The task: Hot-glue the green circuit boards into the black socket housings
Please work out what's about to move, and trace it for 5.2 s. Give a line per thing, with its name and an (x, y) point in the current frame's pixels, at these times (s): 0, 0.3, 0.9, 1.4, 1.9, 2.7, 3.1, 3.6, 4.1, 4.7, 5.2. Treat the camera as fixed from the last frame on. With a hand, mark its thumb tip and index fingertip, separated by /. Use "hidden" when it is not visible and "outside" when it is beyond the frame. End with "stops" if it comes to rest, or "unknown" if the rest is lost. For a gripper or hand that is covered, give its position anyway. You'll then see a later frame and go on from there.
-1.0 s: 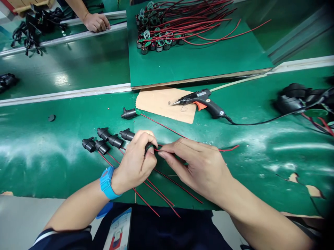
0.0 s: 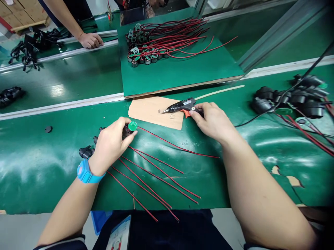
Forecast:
black hot glue gun: (185, 106) (185, 103) (177, 123) (180, 125) (177, 110) (174, 109) stops
black socket housing with red wire: (128, 129) (122, 139) (132, 145) (133, 145) (132, 145) (140, 147) (144, 148) (143, 148) (140, 149) (144, 151) (143, 147)
left hand: (133, 133)/(129, 126) (133, 139)/(127, 129) (145, 148)/(140, 138) (145, 147)/(140, 137) (145, 148)/(138, 137) (150, 151)/(144, 139) (151, 152)/(149, 143) (148, 153)/(151, 147) (142, 148)/(148, 151) (142, 151)/(148, 152) (142, 145)/(148, 145)
right hand: (188, 112)/(190, 110) (186, 114)/(190, 108) (174, 129)/(175, 117) (179, 131)/(178, 113) (176, 123)/(184, 109) (159, 143)/(161, 146) (158, 145)/(156, 144) (159, 153)/(150, 148) (153, 154)/(149, 149) (152, 152)/(149, 153) (156, 147)/(153, 147)

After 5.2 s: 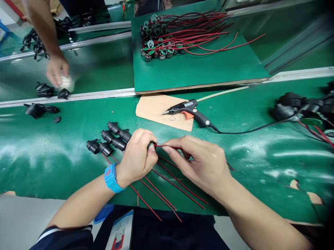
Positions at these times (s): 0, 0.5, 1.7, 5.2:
black socket housing with red wire: (152, 146) (169, 128) stops
bunch of wired black socket housings: (109, 142) (109, 142) (109, 142) (145, 159)
pile of empty black socket housings: (39, 110) (39, 110) (53, 113) (72, 125)
left hand: (154, 143)/(159, 144) (121, 124)/(121, 114) (61, 95)/(59, 96) (126, 169)/(137, 138)
right hand: (168, 147)/(165, 147) (160, 155)/(155, 149) unknown

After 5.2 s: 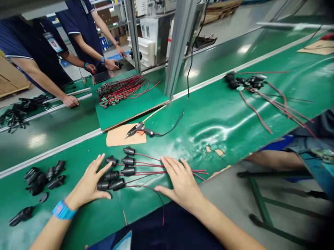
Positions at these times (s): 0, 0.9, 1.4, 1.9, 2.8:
bunch of wired black socket housings: (116, 175) (127, 167) (147, 163) (166, 160) (215, 104)
right hand: (155, 193)/(160, 161) (177, 187)/(182, 172) (196, 199)/(192, 182) (228, 186)/(220, 170) (236, 141)/(240, 128)

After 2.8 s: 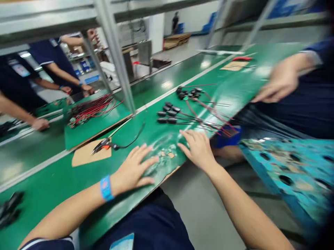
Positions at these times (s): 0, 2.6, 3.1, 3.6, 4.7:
pile of empty black socket housings: (10, 210) (10, 210) (10, 210) outside (33, 198)
left hand: (153, 181)/(156, 159) (54, 197)/(50, 183) outside outside (60, 174)/(65, 161)

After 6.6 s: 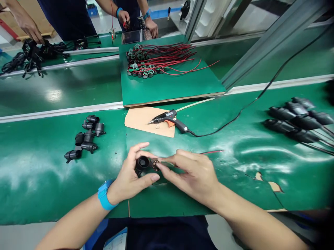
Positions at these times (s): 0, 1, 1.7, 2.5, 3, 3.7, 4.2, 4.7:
black socket housing: (142, 165) (150, 164) (151, 162) (147, 165) (144, 168) stops
round green circuit board with red wire: (156, 165) (160, 156) (159, 155) (155, 157) (149, 157) stops
black socket housing: hidden hidden hidden hidden hidden (117, 140) (114, 140) (133, 152)
left hand: (156, 173)/(149, 147) (154, 170)/(150, 145) (155, 170)/(154, 151) (151, 166)/(151, 146) (108, 135)/(108, 128) (120, 143)/(123, 137) (120, 142)/(119, 136) (139, 157)/(134, 148)
right hand: (163, 161)/(163, 163) (157, 158)/(172, 166) (156, 167)/(151, 156) (156, 156)/(154, 148) (163, 79)/(163, 73) (163, 78)/(163, 75) (149, 73)/(153, 70) unknown

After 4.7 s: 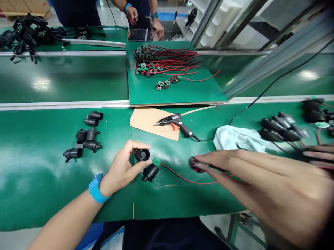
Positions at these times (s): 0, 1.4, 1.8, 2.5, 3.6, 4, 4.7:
black socket housing: (142, 154) (145, 156) (147, 156) (157, 157) (156, 181) stops
round green circuit board with red wire: hidden (155, 150) (155, 153) (158, 153) (159, 166) (159, 166) hidden
black socket housing: hidden hidden hidden hidden (117, 125) (113, 138) (139, 165)
round green circuit board with red wire: (159, 85) (159, 85) (159, 85) (159, 85) (160, 83) (137, 82) (173, 167)
left hand: (148, 160)/(143, 150) (151, 164)/(153, 154) (149, 164)/(153, 156) (153, 162)/(155, 156) (120, 126)/(121, 118) (125, 131)/(125, 127) (155, 171)/(152, 163)

